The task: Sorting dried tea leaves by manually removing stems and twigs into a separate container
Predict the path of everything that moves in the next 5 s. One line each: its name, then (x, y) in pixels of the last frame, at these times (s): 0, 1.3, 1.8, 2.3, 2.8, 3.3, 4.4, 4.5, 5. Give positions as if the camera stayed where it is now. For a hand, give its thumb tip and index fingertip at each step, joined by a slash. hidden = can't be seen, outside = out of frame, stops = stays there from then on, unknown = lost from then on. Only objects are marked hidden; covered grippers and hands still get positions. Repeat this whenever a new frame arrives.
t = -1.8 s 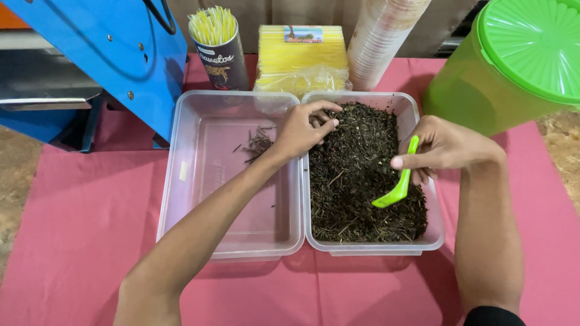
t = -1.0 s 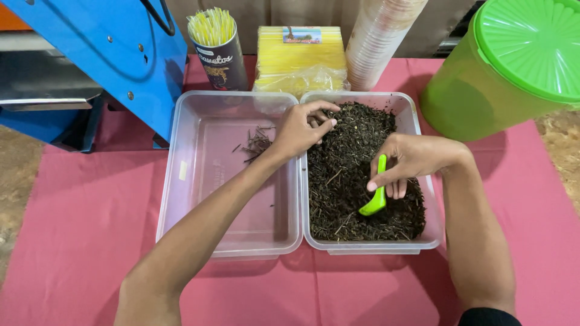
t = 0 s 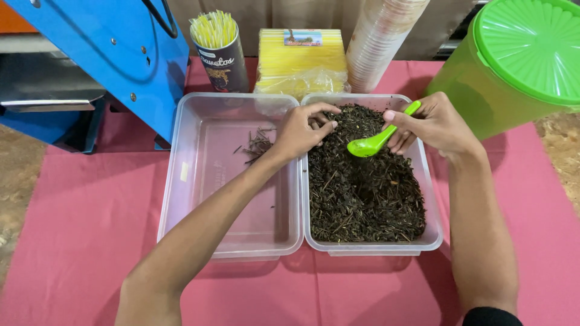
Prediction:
green plastic spoon: (381, 138) (370, 158) (382, 129) (368, 197) (350, 212) (354, 175) (384, 180) (379, 173) (374, 136)
right hand: (384, 118)/(383, 129) (368, 146)/(370, 154) (390, 103)/(389, 121) (372, 184)/(367, 196) (360, 206)/(349, 208) (370, 171)/(361, 171) (392, 176)/(387, 176) (391, 172)/(384, 167) (389, 138)/(385, 126)

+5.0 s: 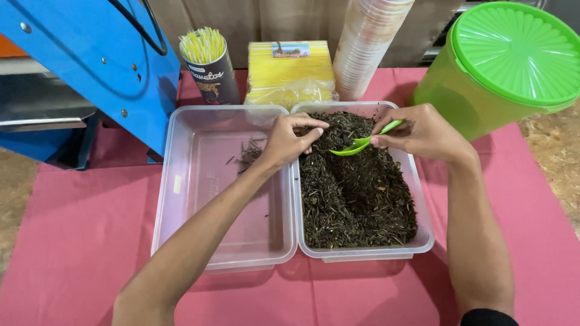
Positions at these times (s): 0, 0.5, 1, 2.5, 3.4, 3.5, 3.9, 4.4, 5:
green plastic spoon: (362, 143) (358, 122) (350, 125) (365, 169) (366, 155) (372, 150) (397, 121) (389, 129) (403, 105)
thin light brown tea stem: hidden hidden hidden hidden (341, 153) (342, 146) (342, 135) stops
left hand: (320, 132)/(327, 121) (326, 128)/(325, 117) (331, 132)/(330, 121) (326, 146)/(330, 137) (330, 153)/(337, 148) (335, 148)/(336, 145) (335, 139)/(332, 143) (333, 140)/(332, 142) (329, 141)/(330, 142)
right hand: (375, 144)/(371, 133) (370, 124)/(370, 96) (359, 124)/(354, 102) (369, 159)/(374, 154) (372, 156)/(372, 144) (379, 145)/(379, 138) (411, 115)/(412, 109) (389, 119)/(393, 87) (350, 143)/(342, 132)

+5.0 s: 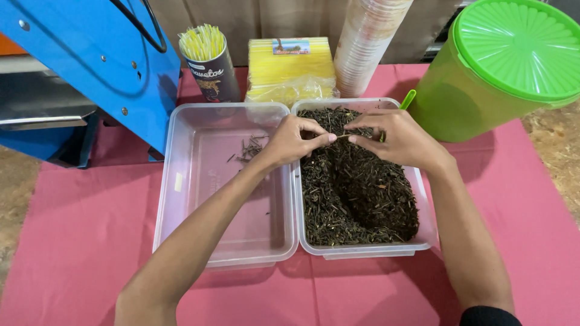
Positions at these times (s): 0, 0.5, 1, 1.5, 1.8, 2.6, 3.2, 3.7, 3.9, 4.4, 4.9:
thin light brown tea stem: (343, 136) (375, 122) (395, 143) (381, 165) (369, 148) (344, 123) (354, 134) (336, 134) stops
left hand: (331, 138)/(332, 139) (328, 140)/(337, 121) (331, 138)/(334, 128) (333, 140)/(333, 130) (330, 140)/(333, 127) (329, 133)/(332, 125) (327, 132)/(329, 121) (330, 140)/(333, 129) stops
right hand: (352, 140)/(343, 129) (387, 127)/(387, 120) (412, 148)/(400, 147) (394, 161)/(390, 163) (369, 154)/(379, 151) (356, 129)/(353, 124) (361, 137)/(364, 131) (347, 141)/(339, 136) stops

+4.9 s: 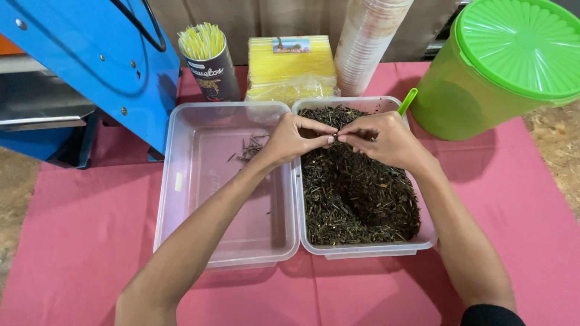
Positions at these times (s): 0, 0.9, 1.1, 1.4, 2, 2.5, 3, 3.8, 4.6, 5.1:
left hand: (331, 140)/(336, 127) (330, 140)/(334, 130) (329, 139)/(335, 130) (329, 141)/(336, 131) (328, 141)/(333, 130) (330, 142)/(337, 123) (330, 140)/(337, 127) (331, 142)/(334, 110) (333, 141)/(337, 132) (330, 141)/(336, 129)

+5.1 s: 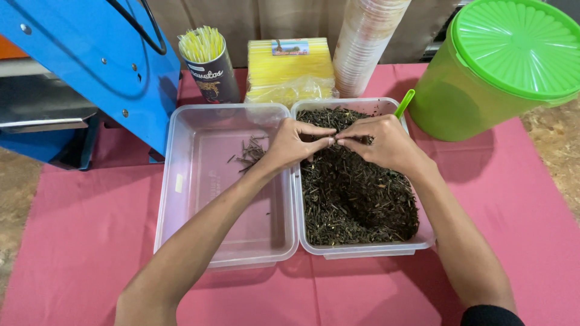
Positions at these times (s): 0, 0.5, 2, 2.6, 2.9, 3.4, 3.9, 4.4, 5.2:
thin light brown tea stem: (334, 138) (343, 131) (335, 116) (337, 132) (338, 135) (339, 135) (338, 133) (340, 127) (341, 127)
left hand: (329, 142)/(334, 129) (328, 141)/(332, 130) (320, 118)/(323, 122) (329, 132)/(332, 129) (331, 136)/(336, 130) (332, 141)/(336, 132) (330, 137)/(335, 133) (327, 131)/(331, 124) (327, 132)/(331, 124)
right hand: (342, 141)/(336, 138) (357, 121)/(352, 115) (357, 131)/(355, 127) (347, 137)/(342, 133) (347, 137)/(343, 135) (349, 137)/(343, 135) (347, 137)/(342, 134) (357, 148)/(353, 139) (353, 161)/(349, 144)

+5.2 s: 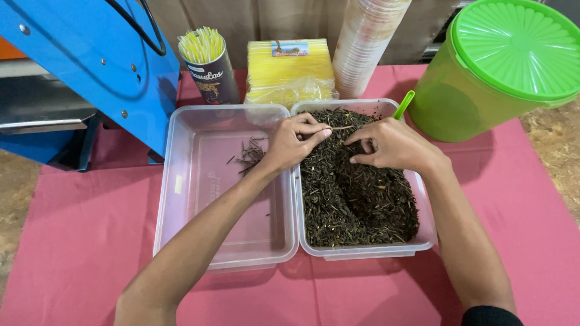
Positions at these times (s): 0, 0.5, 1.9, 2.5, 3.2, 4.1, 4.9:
thin light brown tea stem: (341, 128) (341, 127) (346, 140) (348, 141) (347, 143) (334, 141) (340, 126)
left hand: (327, 133)/(331, 125) (327, 133)/(331, 126) (332, 141)/(338, 136) (334, 143)/(339, 140) (334, 143)/(340, 139) (329, 145)/(337, 140) (328, 135)/(330, 126)
right hand: (353, 162)/(349, 145) (351, 162)/(347, 147) (355, 134)/(351, 129) (348, 143)/(343, 139) (347, 145)/(340, 141) (341, 146)/(336, 140) (364, 150)/(365, 136)

